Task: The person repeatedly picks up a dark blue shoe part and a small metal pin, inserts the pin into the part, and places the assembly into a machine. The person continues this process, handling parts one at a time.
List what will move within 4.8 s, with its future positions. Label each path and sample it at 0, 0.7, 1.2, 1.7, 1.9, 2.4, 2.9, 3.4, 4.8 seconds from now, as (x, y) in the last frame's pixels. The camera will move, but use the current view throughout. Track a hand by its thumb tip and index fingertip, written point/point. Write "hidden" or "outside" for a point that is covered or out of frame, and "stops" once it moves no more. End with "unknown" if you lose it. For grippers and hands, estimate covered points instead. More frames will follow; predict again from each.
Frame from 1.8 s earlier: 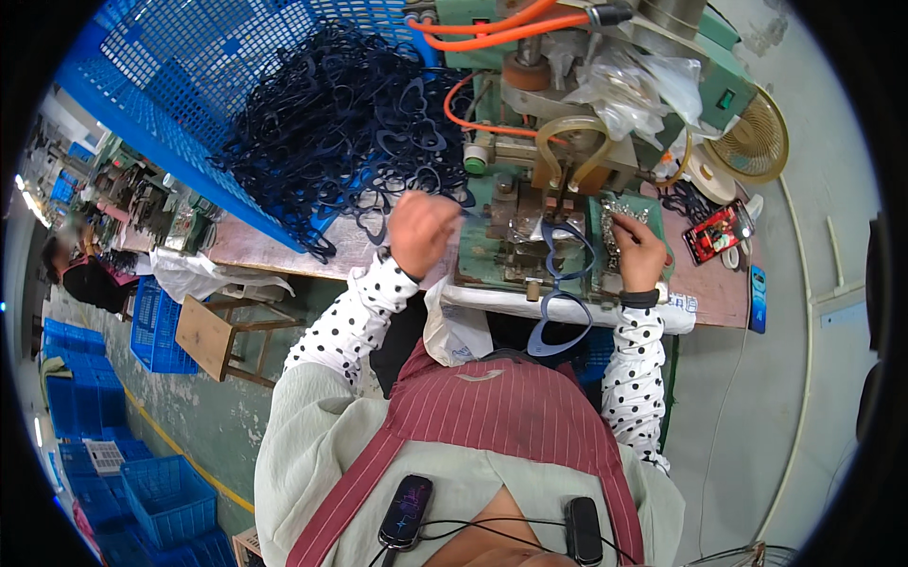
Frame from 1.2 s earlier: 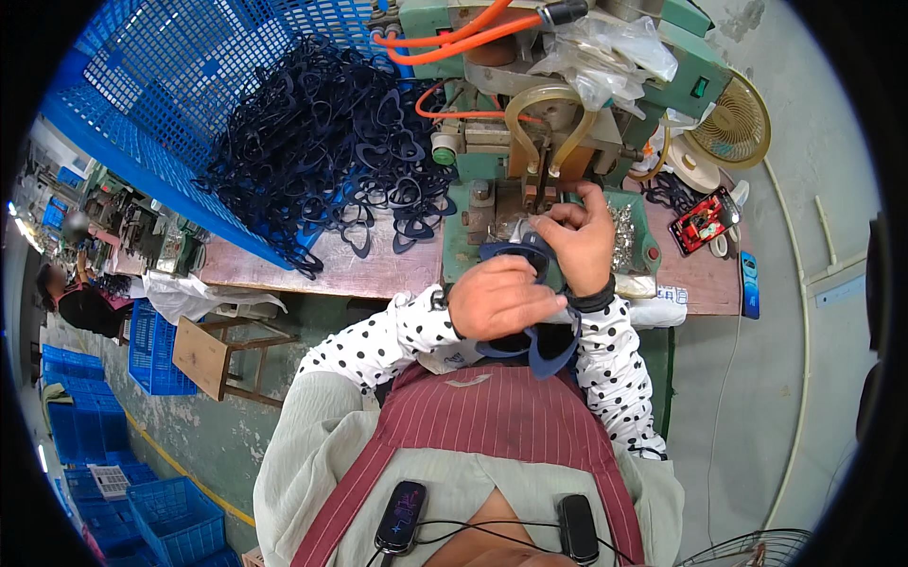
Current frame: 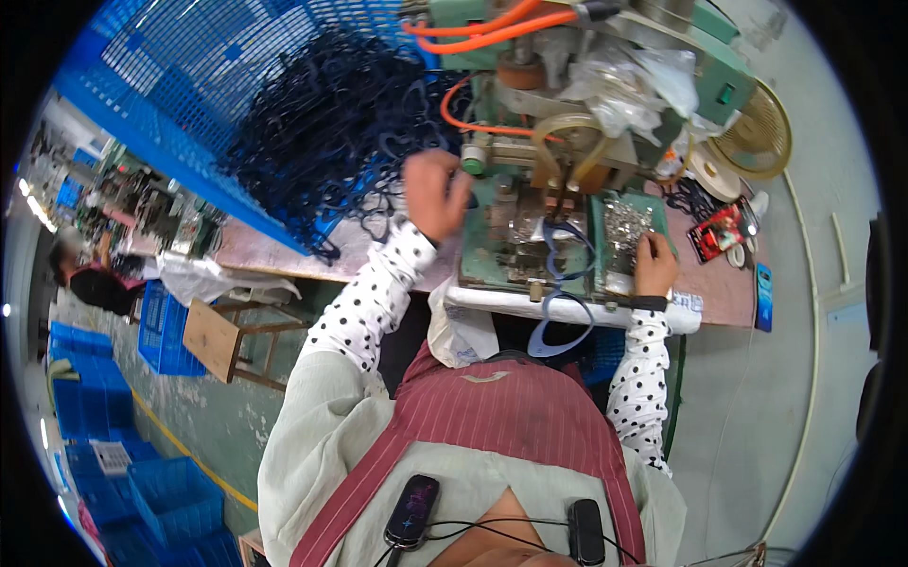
dark blue heart-shaped plastic frame: hidden hidden (435, 202) (548, 299) (558, 291) (560, 288) (534, 290) (534, 290) hidden
dark blue heart-shaped plastic frame: hidden hidden hidden hidden hidden hidden hidden (386, 190) (549, 293)
left hand: (469, 186)/(460, 171) (397, 184)/(387, 185) (437, 204)/(443, 184) (550, 300)/(570, 290) (557, 299)/(577, 285) (551, 304)/(571, 283) (383, 190)/(385, 201) (401, 184)/(383, 165) (555, 302)/(574, 278)
right hand: (642, 237)/(643, 236) (632, 234)/(635, 231) (564, 226)/(574, 201) (574, 216)/(596, 185) (640, 230)/(654, 216) (628, 237)/(631, 235) (631, 237)/(633, 233) (607, 221)/(607, 213) (591, 214)/(614, 189)

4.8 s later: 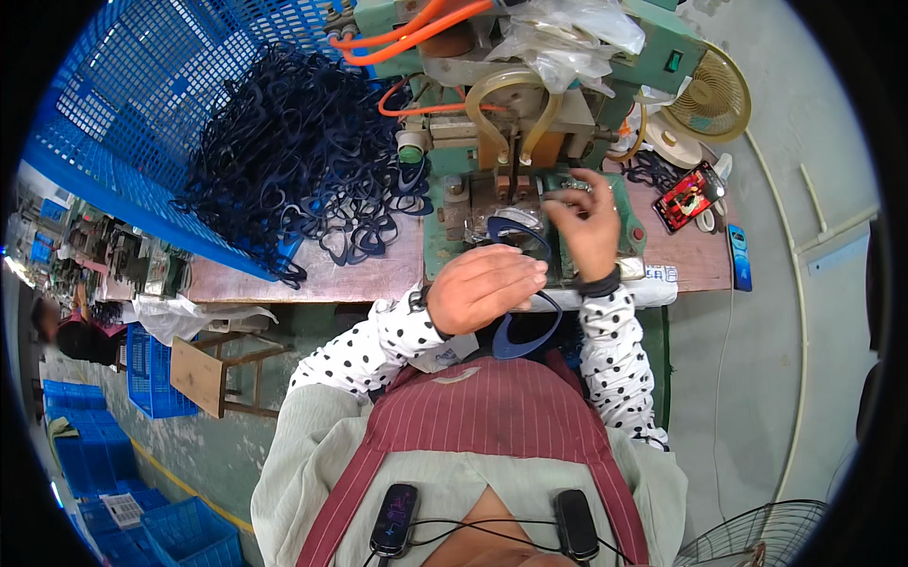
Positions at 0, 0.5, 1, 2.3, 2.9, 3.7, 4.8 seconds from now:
dark blue heart-shaped plastic frame: hidden hidden hidden (430, 246) (434, 184) (531, 283) (495, 282)
left hand: (523, 298)/(539, 273) (533, 304)/(547, 274) (399, 157)/(387, 137) (440, 239)/(440, 222) (439, 191)/(444, 172) (529, 299)/(548, 277) (355, 158)/(347, 157)
right hand: (553, 204)/(576, 176) (592, 233)/(604, 221) (605, 220)/(609, 219) (511, 213)/(537, 181) (512, 210)/(542, 175) (606, 207)/(623, 193) (593, 221)/(595, 218)

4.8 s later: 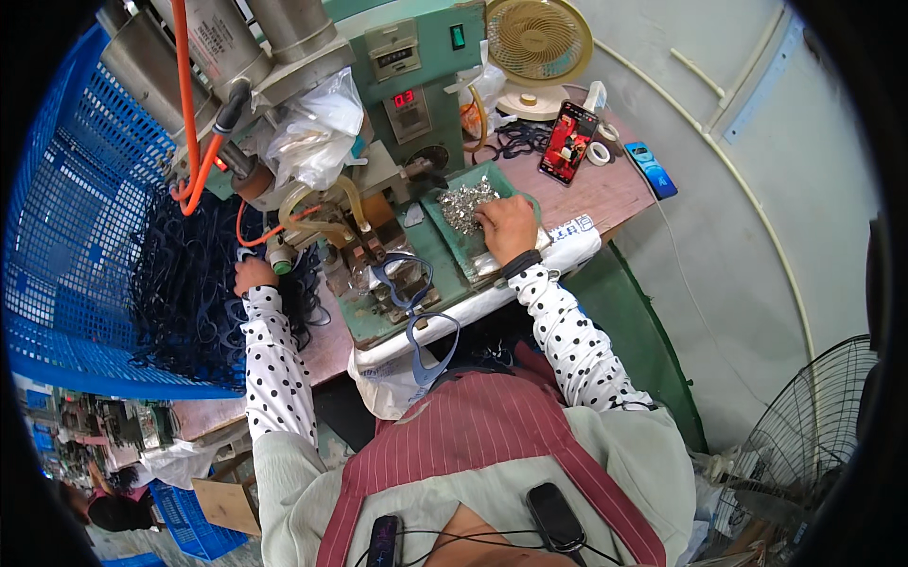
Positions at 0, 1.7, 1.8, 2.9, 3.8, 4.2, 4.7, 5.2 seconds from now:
dark blue heart-shaped plastic frame: hidden (454, 299) (455, 299) (448, 303) (440, 321) hidden hidden hidden
dark blue heart-shaped plastic frame: hidden hidden hidden hidden hidden (249, 312) (261, 255) (358, 326)
left hand: (260, 262)/(253, 264) (438, 324)/(437, 296) (438, 325)/(436, 297) (249, 276)/(229, 255) (246, 277)/(219, 255) (243, 290)/(232, 276) (276, 257)/(276, 240) (363, 315)/(360, 292)
right hand: (479, 215)/(480, 212) (488, 218)/(489, 199) (486, 220)/(487, 203) (492, 208)/(491, 203) (385, 252)/(390, 221) (412, 237)/(404, 226) (396, 256)/(395, 235) (386, 253)/(398, 211)

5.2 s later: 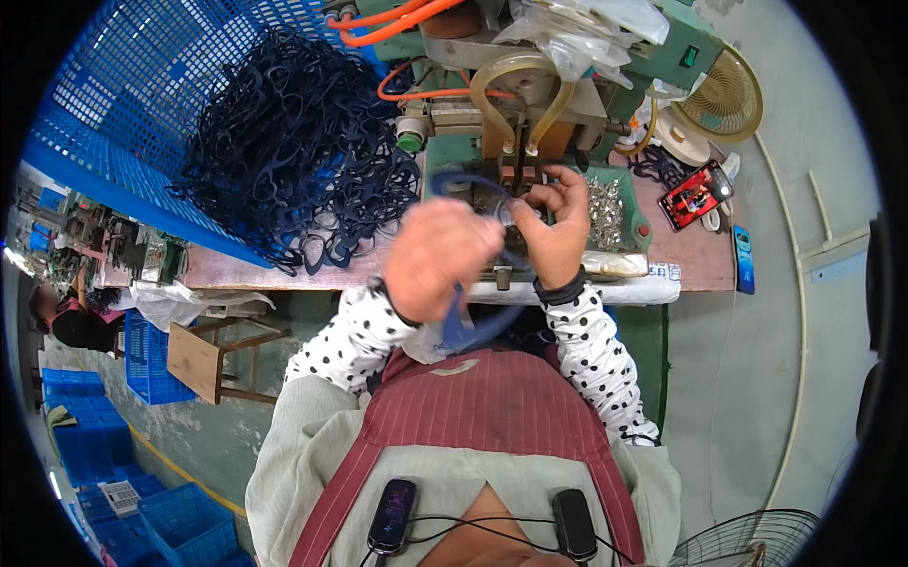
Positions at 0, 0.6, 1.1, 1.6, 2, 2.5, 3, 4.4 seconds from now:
dark blue heart-shaped plastic frame: (474, 261) (525, 277) (517, 281) (517, 281) (517, 281) (512, 273) hidden hidden
dark blue heart-shaped plastic frame: hidden hidden hidden hidden hidden (413, 222) (532, 274) (531, 274)
left hand: (478, 251)/(497, 228) (522, 284)/(547, 270) (375, 196)/(365, 188) (357, 195)/(353, 196) (336, 181)/(326, 178) (418, 207)/(419, 183) (533, 295)/(553, 271) (408, 209)/(408, 200)
right hand: (514, 201)/(545, 169) (606, 229)/(618, 219) (584, 211)/(585, 214) (606, 213)/(606, 211) (556, 212)/(556, 193) (515, 200)/(538, 171) (614, 212)/(623, 200) (588, 204)/(589, 193)

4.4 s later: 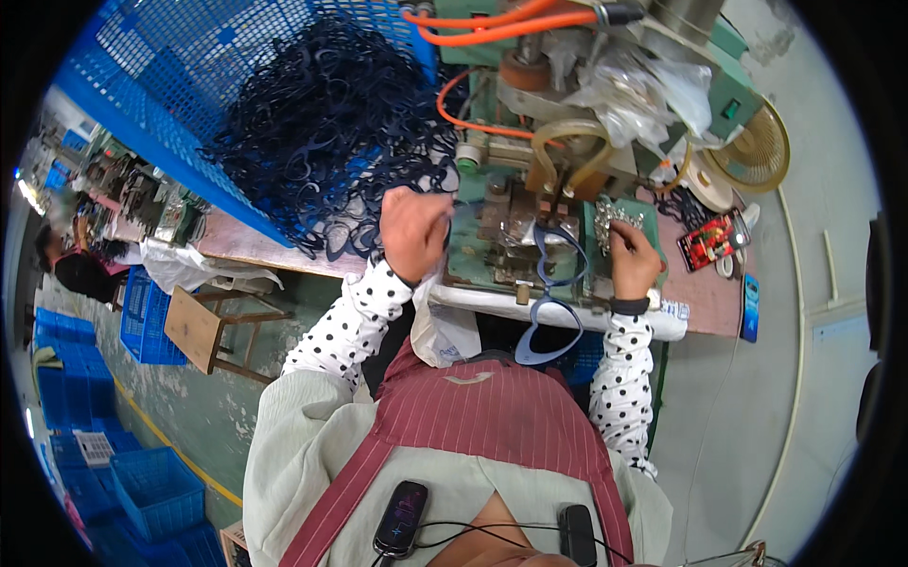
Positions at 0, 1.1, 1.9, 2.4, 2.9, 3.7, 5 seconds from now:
dark blue heart-shaped plastic frame: (451, 213) (550, 294) (540, 297) (540, 297) hidden hidden hidden
dark blue heart-shaped plastic frame: hidden hidden hidden hidden (541, 298) (475, 126) (554, 292)
left hand: (445, 212)/(448, 203) (548, 302)/(576, 296) (438, 246)/(449, 233) (400, 214)/(408, 203) (541, 286)/(568, 272) (487, 155)/(503, 139) (437, 178)/(427, 174)
right hand: (614, 234)/(616, 224) (635, 237)/(651, 223) (621, 245)/(623, 247) (622, 244)/(625, 238) (566, 233)/(567, 217) (548, 220)/(576, 193) (637, 244)/(637, 236)

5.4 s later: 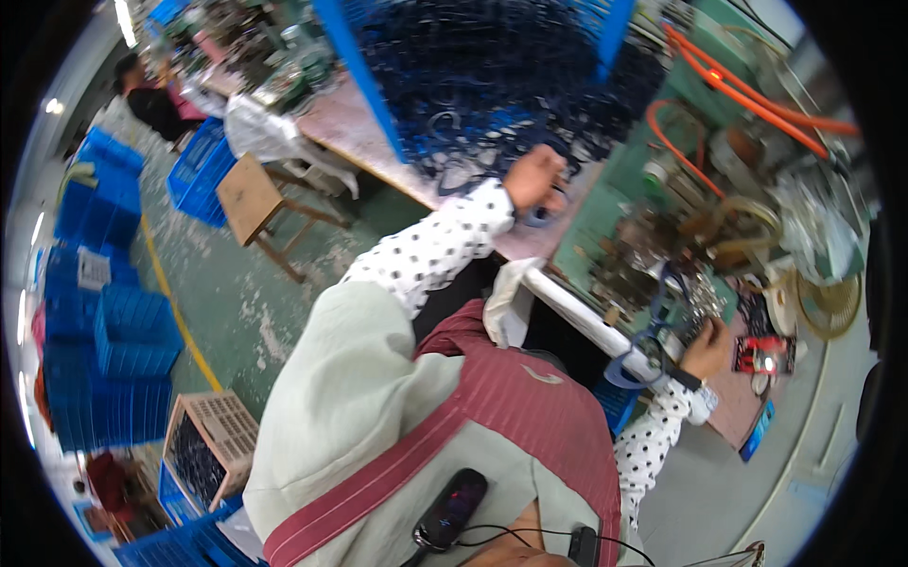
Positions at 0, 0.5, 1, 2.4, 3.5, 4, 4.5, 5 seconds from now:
dark blue heart-shaped plastic frame: (546, 198) (600, 245) (597, 303) (627, 328) hidden hidden hidden hidden
dark blue heart-shaped plastic frame: hidden hidden hidden hidden (632, 337) (640, 161) (645, 329) (646, 329)
left hand: (560, 161)/(562, 164) (620, 255)/(641, 224) (628, 309)/(657, 306) (503, 127)/(487, 136) (627, 366)/(655, 355) (663, 179)/(672, 173) (636, 352)/(670, 346) (636, 353)/(668, 347)
right hand: (709, 322)/(711, 318) (682, 291)/(687, 279) (676, 268)/(703, 260) (701, 322)/(705, 318) (672, 267)/(699, 258) (667, 265)/(696, 255) (710, 322)/(721, 319) (696, 318)/(701, 319)

